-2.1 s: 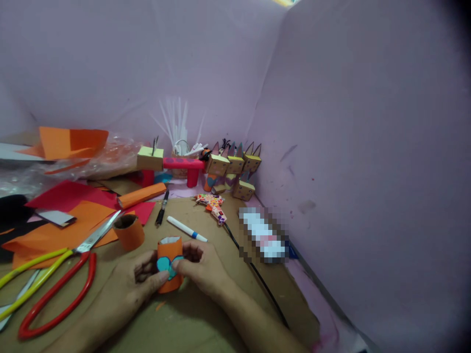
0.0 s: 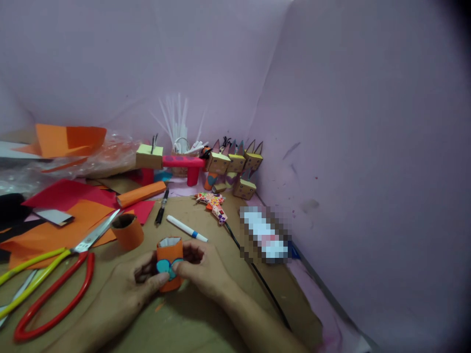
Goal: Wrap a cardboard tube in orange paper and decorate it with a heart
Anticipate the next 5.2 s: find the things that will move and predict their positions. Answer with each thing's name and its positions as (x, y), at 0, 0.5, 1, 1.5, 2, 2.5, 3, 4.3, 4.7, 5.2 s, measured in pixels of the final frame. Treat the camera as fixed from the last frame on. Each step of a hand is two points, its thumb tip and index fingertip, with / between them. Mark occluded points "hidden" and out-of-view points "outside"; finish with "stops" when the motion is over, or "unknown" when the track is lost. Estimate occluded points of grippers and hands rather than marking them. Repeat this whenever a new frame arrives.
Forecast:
left hand: (174, 270)/(178, 254) (174, 269)/(178, 256) (173, 270)/(177, 254) (175, 269)/(178, 256) (172, 270)/(178, 254) (176, 270)/(180, 256) (172, 271)/(177, 259) (168, 266)/(166, 273) (168, 267)/(170, 268) (169, 272)/(173, 263)
right hand: (170, 269)/(165, 252) (171, 269)/(165, 252) (170, 270)/(167, 251) (170, 270)/(165, 252) (169, 269)/(164, 251) (170, 269)/(164, 251) (170, 270)/(165, 252) (166, 268)/(165, 262) (164, 267)/(167, 260) (160, 267)/(165, 261)

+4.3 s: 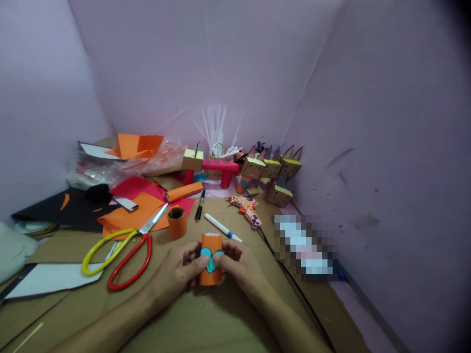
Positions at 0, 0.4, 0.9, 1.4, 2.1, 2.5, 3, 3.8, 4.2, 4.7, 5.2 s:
left hand: (214, 256)/(209, 262) (214, 257)/(213, 259) (215, 261)/(215, 255) (214, 261)/(216, 255) (219, 260)/(215, 264) (216, 257)/(209, 264) (217, 263)/(211, 267) (217, 268)/(212, 266) (215, 260)/(210, 272) (215, 259)/(206, 273) (215, 266)/(213, 274)
right hand: (212, 258)/(209, 253) (210, 257)/(210, 251) (207, 256)/(209, 252) (212, 257)/(213, 251) (214, 252)/(211, 249) (223, 239)/(208, 248) (208, 253)/(206, 248) (207, 259)/(206, 252) (207, 260)/(207, 253) (207, 266)/(206, 253) (210, 269)/(214, 258)

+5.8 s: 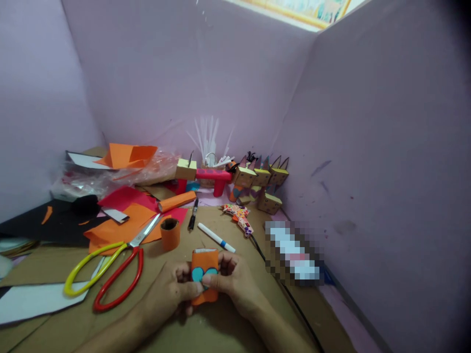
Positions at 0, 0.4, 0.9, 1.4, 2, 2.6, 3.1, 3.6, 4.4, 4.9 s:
orange tube with teal heart: (205, 277) (206, 272) (205, 274) (204, 275) (193, 258) (197, 214) (223, 193) (191, 169) (220, 263) (217, 270)
white and blue marker: (216, 237) (216, 237) (216, 237) (216, 237) (216, 237) (207, 279) (225, 262) (199, 234) (247, 251) (241, 261)
small white marker cap: (230, 249) (230, 249) (230, 249) (230, 249) (230, 249) (216, 326) (221, 269) (224, 237) (223, 220) (223, 220)
left hand: (208, 285)/(204, 288) (212, 275)/(207, 283) (211, 270)/(206, 284) (212, 272)/(206, 285) (198, 258)/(191, 270) (208, 217)/(206, 223) (223, 195)/(225, 203) (200, 181)/(201, 186) unknown
right hand: (201, 282)/(207, 269) (207, 266)/(208, 270) (206, 266)/(206, 268) (206, 265)/(207, 271) (231, 236)/(234, 235) (225, 303)/(206, 305) unknown

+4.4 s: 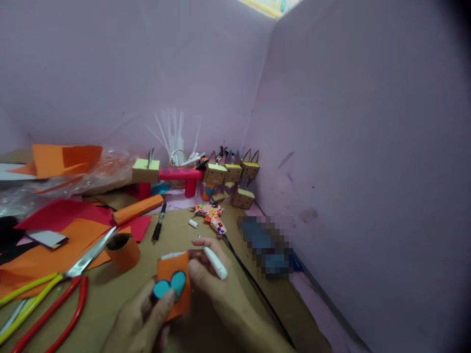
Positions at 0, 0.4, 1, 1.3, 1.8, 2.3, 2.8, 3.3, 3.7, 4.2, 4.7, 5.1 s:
orange tube with teal heart: (174, 285) (176, 291) (177, 288) (175, 295) (176, 298) (173, 294) (174, 298) (175, 298) (172, 302) stops
white and blue marker: (213, 260) (201, 272) (211, 276) (211, 278) (211, 284) (210, 277) (211, 282) (212, 284) (211, 287) (208, 289) (239, 272) (219, 297)
right hand: (192, 263)/(195, 247) (178, 282)/(189, 262) (181, 280)/(194, 265) (180, 285)/(195, 269) (180, 288)/(197, 275) (187, 279)/(198, 271) (182, 292)/(199, 273) (183, 289)/(203, 275) (179, 292)/(201, 278) (177, 294)/(200, 280) (221, 255)/(215, 250) (193, 294)/(194, 285)

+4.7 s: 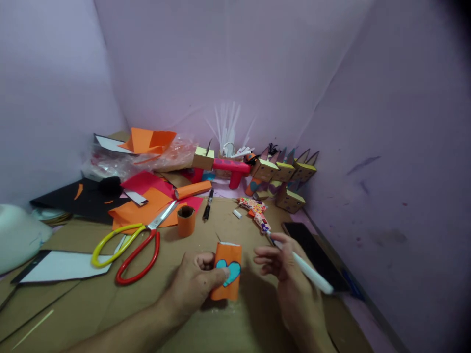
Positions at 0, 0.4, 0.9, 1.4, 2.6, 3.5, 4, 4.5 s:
white and blue marker: (304, 268) (286, 282) (271, 275) (267, 279) (262, 276) (266, 278) (267, 279) (308, 280)
right hand: (283, 246)/(270, 240) (253, 272)/(251, 265) (237, 264)/(238, 268) (233, 265)/(233, 270) (231, 275)/(240, 241) (232, 272)/(242, 246) (232, 271)/(242, 247) (279, 260)/(266, 244)

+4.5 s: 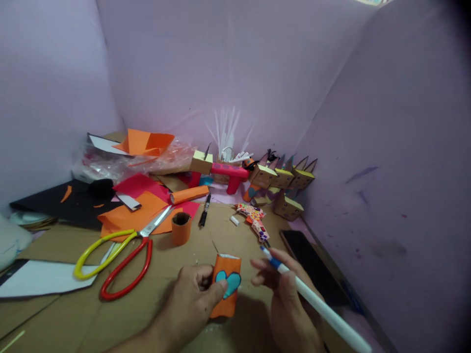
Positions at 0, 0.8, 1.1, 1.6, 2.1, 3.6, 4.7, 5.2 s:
white and blue marker: (313, 299) (278, 304) (273, 305) (272, 300) (272, 294) (277, 299) (272, 294) (277, 292)
right hand: (281, 275)/(266, 257) (240, 281)/(236, 288) (235, 285)/(231, 289) (235, 281)/(230, 286) (237, 274)/(233, 283) (242, 278)/(237, 289) (239, 276)/(236, 288) (245, 272)/(240, 283)

